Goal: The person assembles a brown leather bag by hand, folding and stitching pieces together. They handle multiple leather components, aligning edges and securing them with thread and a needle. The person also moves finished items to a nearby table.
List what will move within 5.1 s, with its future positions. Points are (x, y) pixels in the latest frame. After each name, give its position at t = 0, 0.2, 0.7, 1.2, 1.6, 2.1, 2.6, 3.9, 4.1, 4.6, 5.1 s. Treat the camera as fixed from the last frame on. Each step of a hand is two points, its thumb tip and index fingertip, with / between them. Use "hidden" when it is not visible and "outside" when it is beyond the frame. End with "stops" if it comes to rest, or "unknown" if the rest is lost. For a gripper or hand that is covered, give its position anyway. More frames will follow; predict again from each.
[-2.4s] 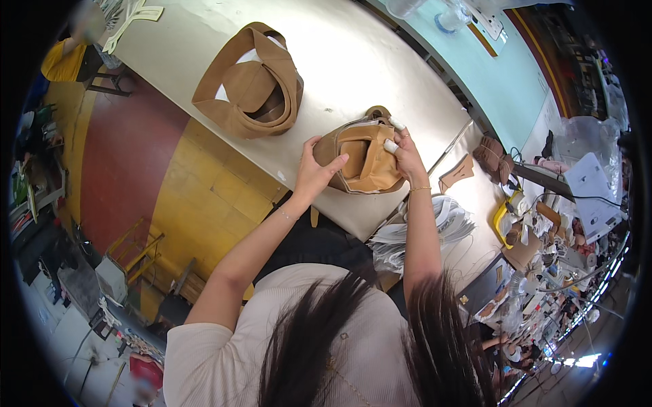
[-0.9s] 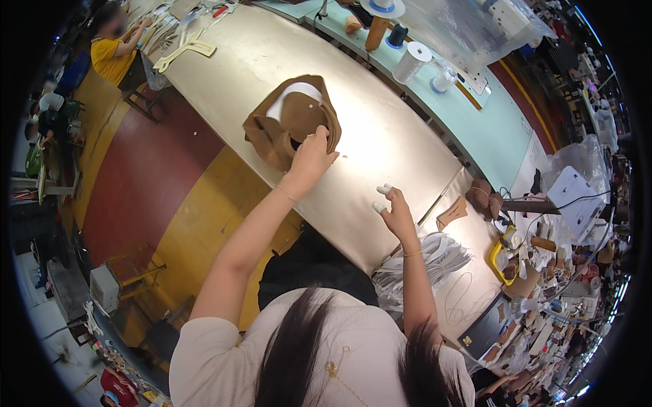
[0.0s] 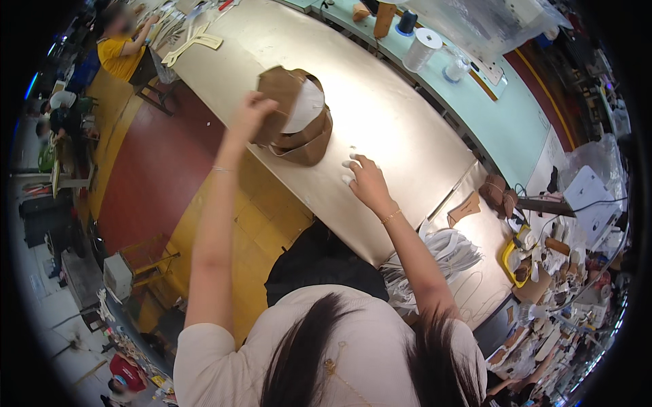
brown leather bag with tan lining: (278, 104) (194, 116) (183, 290) (174, 295) (140, 238) (111, 216) (98, 157) (89, 92) (88, 90) (91, 66) (94, 56)
brown leather bag shell with white backing: (303, 127) (303, 127) (300, 119) (281, 98) (136, 111) (102, 130) (105, 96) (92, 53) (90, 51) (94, 39) (96, 28)
left hand: (272, 106)/(262, 97) (145, 130)/(148, 123) (160, 290)/(163, 290) (163, 291)/(168, 295) (134, 244)/(138, 248) (111, 210)/(114, 209) (96, 157)/(98, 161) (87, 91)/(87, 96) (87, 88)/(87, 93) (89, 66)/(88, 70) (92, 56)/(92, 60)
right hand: (347, 178)/(347, 162) (314, 160)/(310, 137) (338, 141)/(331, 147) (304, 85)/(317, 91) (139, 95)/(149, 95) (105, 118)/(111, 117) (108, 86)/(112, 85) (94, 50)/(97, 49) (93, 48)/(95, 47) (98, 36)/(100, 35) (99, 27)/(100, 26)

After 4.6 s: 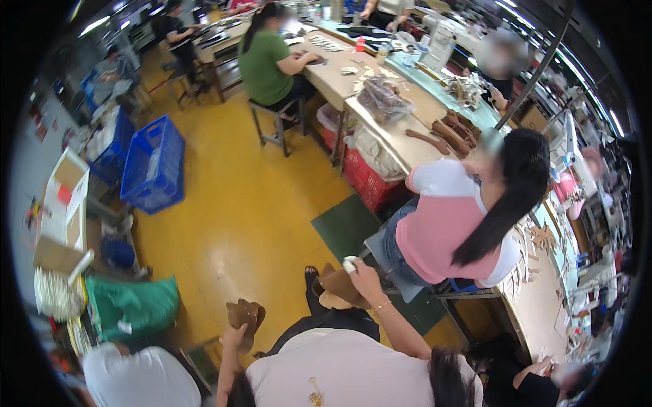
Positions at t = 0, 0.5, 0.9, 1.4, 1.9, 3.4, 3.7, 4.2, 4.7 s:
brown leather bag with tan lining: (246, 321) (217, 234) (207, 180) (189, 160) (178, 120) (249, 60) (249, 56) hidden hidden
brown leather bag shell with white backing: (342, 287) (281, 151) (257, 112) (213, 77) (216, 62) (256, 45) stops
left hand: (247, 327)/(231, 325) (221, 247)/(216, 259) (204, 174)/(198, 186) (188, 156)/(184, 168) (182, 115)/(178, 122) (250, 57)/(247, 59) stops
right hand: (348, 265)/(349, 258) (289, 145)/(291, 144) (259, 104)/(261, 105) (216, 72)/(217, 73) (217, 61)/(222, 60) (250, 44)/(260, 45) stops

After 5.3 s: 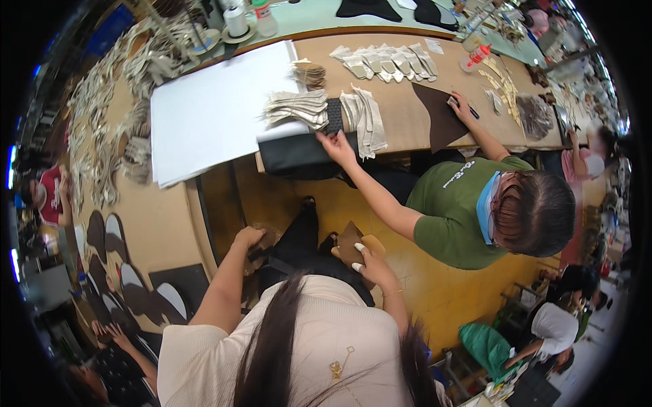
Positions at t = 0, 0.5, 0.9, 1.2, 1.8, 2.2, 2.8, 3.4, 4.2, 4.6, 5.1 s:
brown leather bag with tan lining: (262, 239) (270, 252) (266, 252) (264, 254) (256, 255) (253, 255) (252, 252) (252, 243) stops
brown leather bag shell with white backing: (357, 247) (365, 268) (358, 272) (360, 271) (349, 271) (346, 271) stops
left hand: (265, 231)/(255, 234) (271, 249)/(261, 248) (266, 251)/(257, 249) (263, 251)/(254, 249) (256, 253)/(247, 252) (254, 252)/(245, 252) (251, 249)/(242, 249) (253, 241)/(244, 239) stops
right hand: (355, 265)/(358, 243) (364, 283)/(364, 262) (361, 282)/(361, 264) (357, 280)/(359, 262) (349, 283)/(349, 266) (344, 282)/(343, 266) (339, 283)/(340, 268) (342, 277)/(344, 260) stops

